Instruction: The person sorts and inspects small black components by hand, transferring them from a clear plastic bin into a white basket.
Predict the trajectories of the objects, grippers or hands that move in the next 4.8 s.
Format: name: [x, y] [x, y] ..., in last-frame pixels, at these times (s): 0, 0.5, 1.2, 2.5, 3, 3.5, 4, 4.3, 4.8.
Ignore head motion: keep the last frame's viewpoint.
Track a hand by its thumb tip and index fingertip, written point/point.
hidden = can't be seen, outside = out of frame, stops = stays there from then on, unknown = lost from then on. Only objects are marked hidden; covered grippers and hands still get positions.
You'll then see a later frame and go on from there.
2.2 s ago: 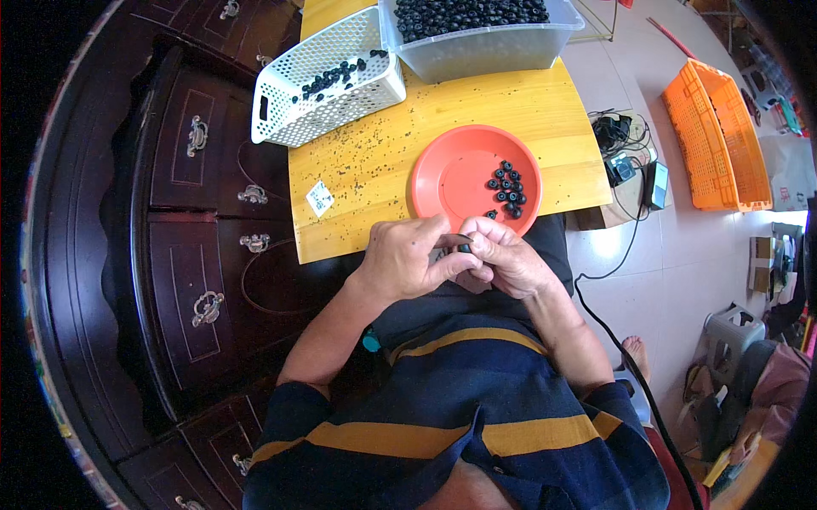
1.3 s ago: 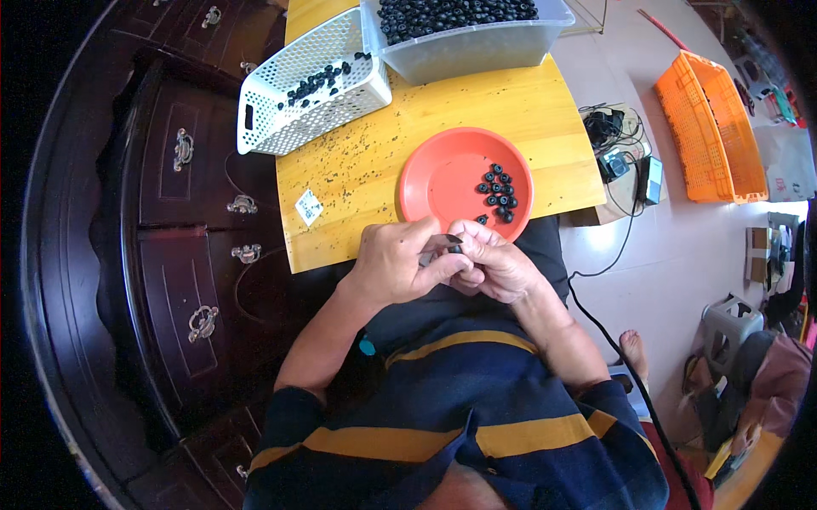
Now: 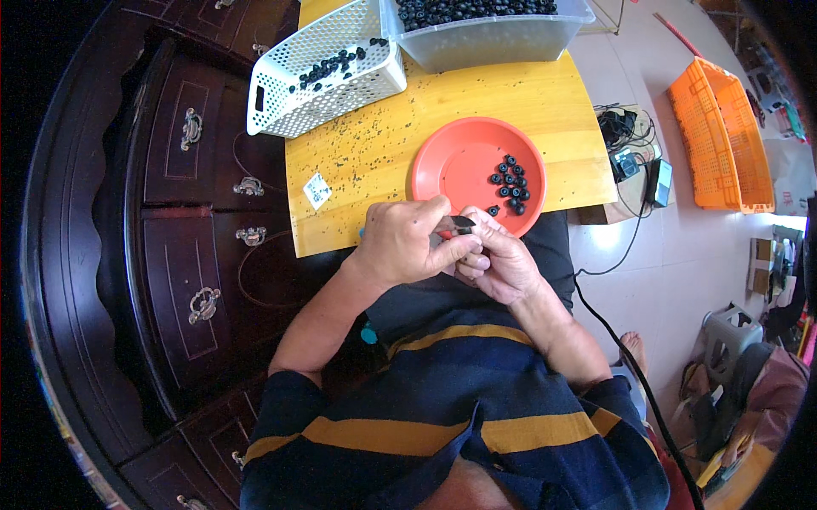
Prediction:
small knife with blue handle: [453, 222] [460, 231] [290, 58] [412, 198] [424, 228] [436, 232] [442, 232] [432, 232] [403, 262]
handful of small black components: [506, 185] [506, 185] hidden hidden [501, 200] [478, 224] [473, 230] [470, 260] [472, 266]
left hand: [476, 243]/[440, 229] [468, 242]/[455, 224] [315, 59]/[296, 67] [428, 208]/[416, 214] [443, 237]/[435, 249] [455, 246]/[444, 232] [460, 247]/[451, 231] [448, 244]/[439, 230] [445, 247]/[444, 230]
right hand: [478, 215]/[472, 228] [478, 215]/[471, 231] [464, 218]/[466, 184] [453, 232]/[469, 226] [514, 159]/[489, 161] [494, 195]/[460, 187] [483, 202]/[457, 202] [465, 223]/[453, 240] [462, 225]/[450, 244]

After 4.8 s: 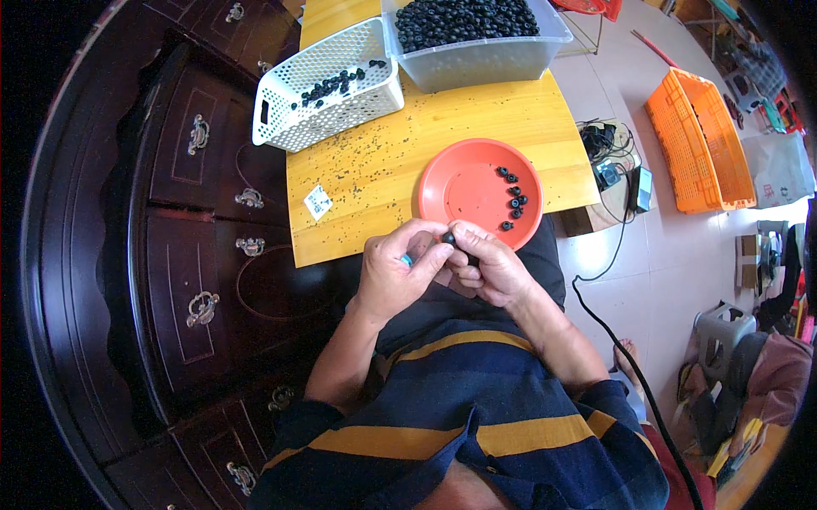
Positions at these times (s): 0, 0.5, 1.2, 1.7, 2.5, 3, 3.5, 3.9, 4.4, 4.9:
small knife with blue handle: [407, 259] [410, 258] [440, 236] [444, 241] [443, 233] [418, 183] [313, 78] [439, 192] [471, 227] [432, 237]
handful of small black components: [472, 260] [469, 260] hidden hidden [473, 258] [471, 246] [482, 220] [477, 222] [480, 254] hidden
left hand: [446, 245]/[445, 228] [449, 238]/[449, 227] [468, 261]/[433, 242] [467, 260]/[434, 243] [464, 247]/[433, 238] [426, 190]/[419, 176] [331, 89]/[316, 100] [446, 207]/[445, 189] [473, 235]/[470, 217] [466, 222]/[465, 209]
right hand: [461, 224]/[451, 242] [460, 223]/[450, 241] [469, 224]/[457, 244] [465, 233]/[458, 248] [464, 217]/[457, 233] [468, 209]/[448, 223] [500, 192]/[465, 189] [493, 192]/[458, 190] [484, 211]/[458, 208] [479, 209]/[468, 221]

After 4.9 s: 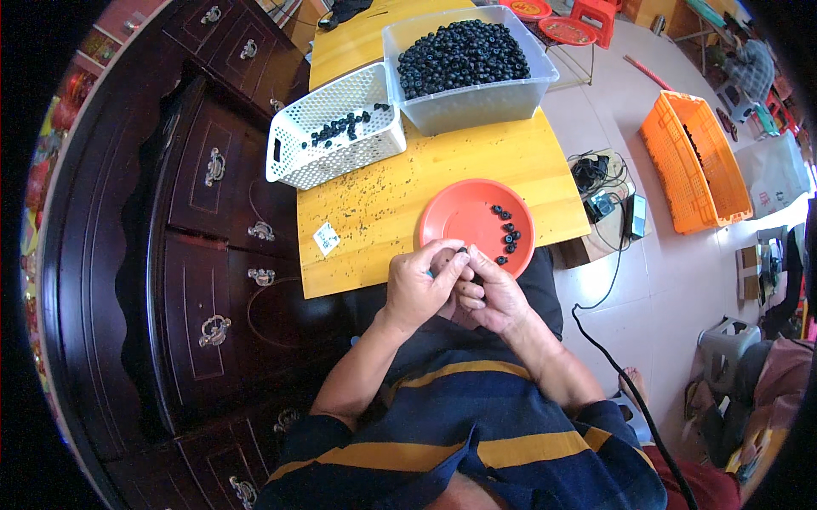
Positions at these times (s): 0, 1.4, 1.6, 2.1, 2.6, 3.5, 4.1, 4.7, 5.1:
small knife with blue handle: [431, 272] [455, 262] [455, 260] [452, 260] [452, 251] [444, 244] [330, 124] [466, 284] [460, 281]
left hand: [462, 257]/[461, 246] [477, 278]/[443, 265] [475, 277]/[440, 264] [470, 278]/[438, 261] [476, 270]/[442, 253] [452, 246]/[447, 232] [348, 131]/[328, 136] [469, 291]/[468, 270] [458, 279]/[463, 266]
right hand: [474, 245]/[464, 257] [477, 253]/[471, 263] [476, 251]/[470, 259] [470, 248]/[466, 260] [480, 244]/[474, 260] [468, 244]/[457, 256] [474, 245]/[455, 233] [466, 243]/[437, 244] [471, 247]/[447, 250]

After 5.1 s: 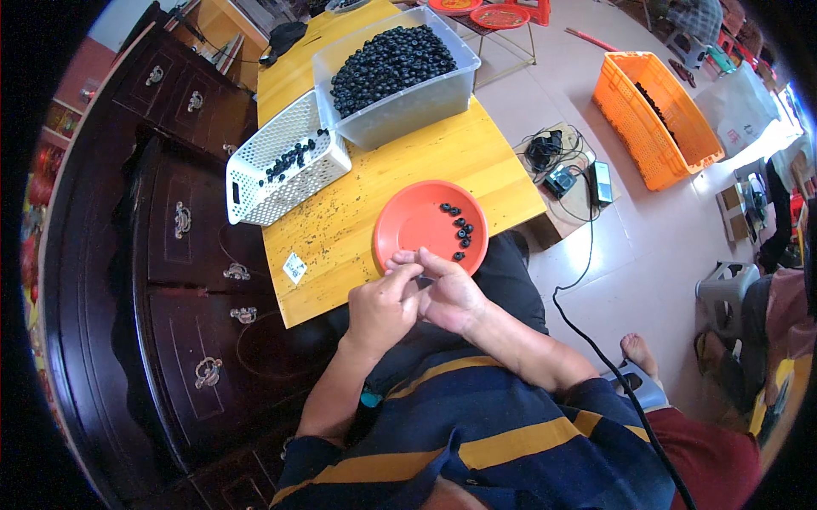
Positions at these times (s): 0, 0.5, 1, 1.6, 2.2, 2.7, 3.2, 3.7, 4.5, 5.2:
small knife with blue handle: [417, 283] [378, 293] [380, 279] [367, 283] [334, 294] [352, 295] [362, 301] [365, 301] [365, 288] [392, 257]
small black component: hidden [402, 266] [404, 253] [399, 261] [363, 272] [379, 272] [392, 278] [393, 279] [400, 268] [407, 256]
left hand: [415, 282]/[417, 268] [401, 271]/[399, 259] [408, 257]/[401, 243] [404, 270]/[391, 254] [366, 277]/[357, 268] [378, 278]/[374, 268] [392, 281]/[390, 276] [393, 283]/[392, 278] [395, 274]/[393, 266] [421, 267]/[391, 258]
right hand: [424, 248]/[401, 256] [411, 253]/[405, 266] [413, 238]/[410, 253] [406, 241]/[405, 259] [366, 254]/[371, 269] [385, 255]/[389, 273] [397, 261]/[402, 278] [399, 262]/[405, 280] [405, 252]/[412, 269] [412, 242]/[410, 253]

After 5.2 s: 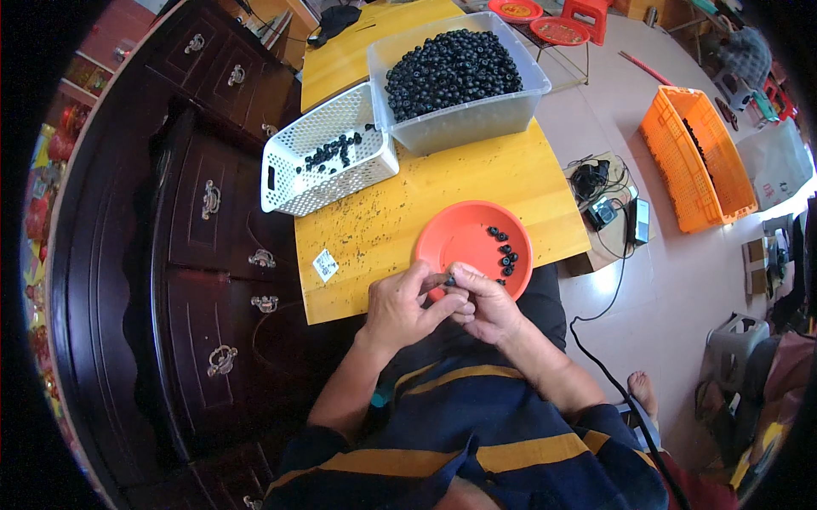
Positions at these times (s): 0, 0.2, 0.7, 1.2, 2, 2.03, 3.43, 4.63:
small knife with blue handle: [434, 280] [436, 276] [439, 272] [445, 272] [445, 270] [446, 271] [455, 280] [426, 299]
left hand: [463, 295]/[432, 280] [466, 294]/[432, 278] [464, 290]/[434, 276] [465, 288]/[434, 275] [465, 283]/[437, 270] [464, 283]/[438, 269] [463, 291]/[457, 272] [459, 286]/[456, 270]
right hand: [457, 268]/[453, 278] [458, 263]/[452, 272] [459, 269]/[449, 269] [458, 264]/[448, 274] [461, 262]/[453, 278] [460, 263]/[453, 278] [473, 255]/[446, 249] [470, 268]/[458, 281]

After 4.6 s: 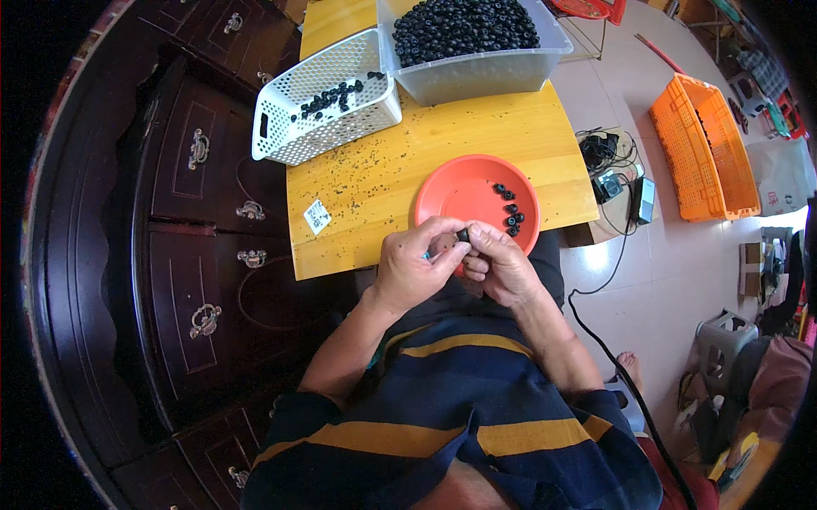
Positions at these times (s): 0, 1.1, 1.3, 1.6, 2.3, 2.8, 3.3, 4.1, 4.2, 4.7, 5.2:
small knife with blue handle: [426, 255] [459, 246] [461, 245] [465, 245] [462, 234] [458, 231] [329, 92] [472, 233] [472, 230] [458, 229] [437, 219]
small black component: [463, 235] [469, 256] [471, 257] [472, 254] [469, 243] hidden hidden hidden hidden hidden hidden
left hand: [463, 244]/[461, 226] [486, 273]/[448, 248] [486, 276]/[451, 248] [485, 271]/[450, 246] [483, 255]/[447, 238] [467, 238]/[454, 221] [345, 100]/[324, 109] [479, 243]/[475, 223] [478, 242]/[471, 225] [473, 240]/[462, 221] [470, 234]/[474, 227]
right hand: [476, 224]/[462, 238] [483, 245]/[468, 255] [485, 245]/[470, 255] [485, 241]/[470, 250] [483, 229]/[472, 238] [480, 224]/[467, 234] [501, 209]/[466, 208] [502, 208]/[457, 206] [501, 209]/[457, 206] [484, 222]/[461, 224] [485, 224]/[470, 240]

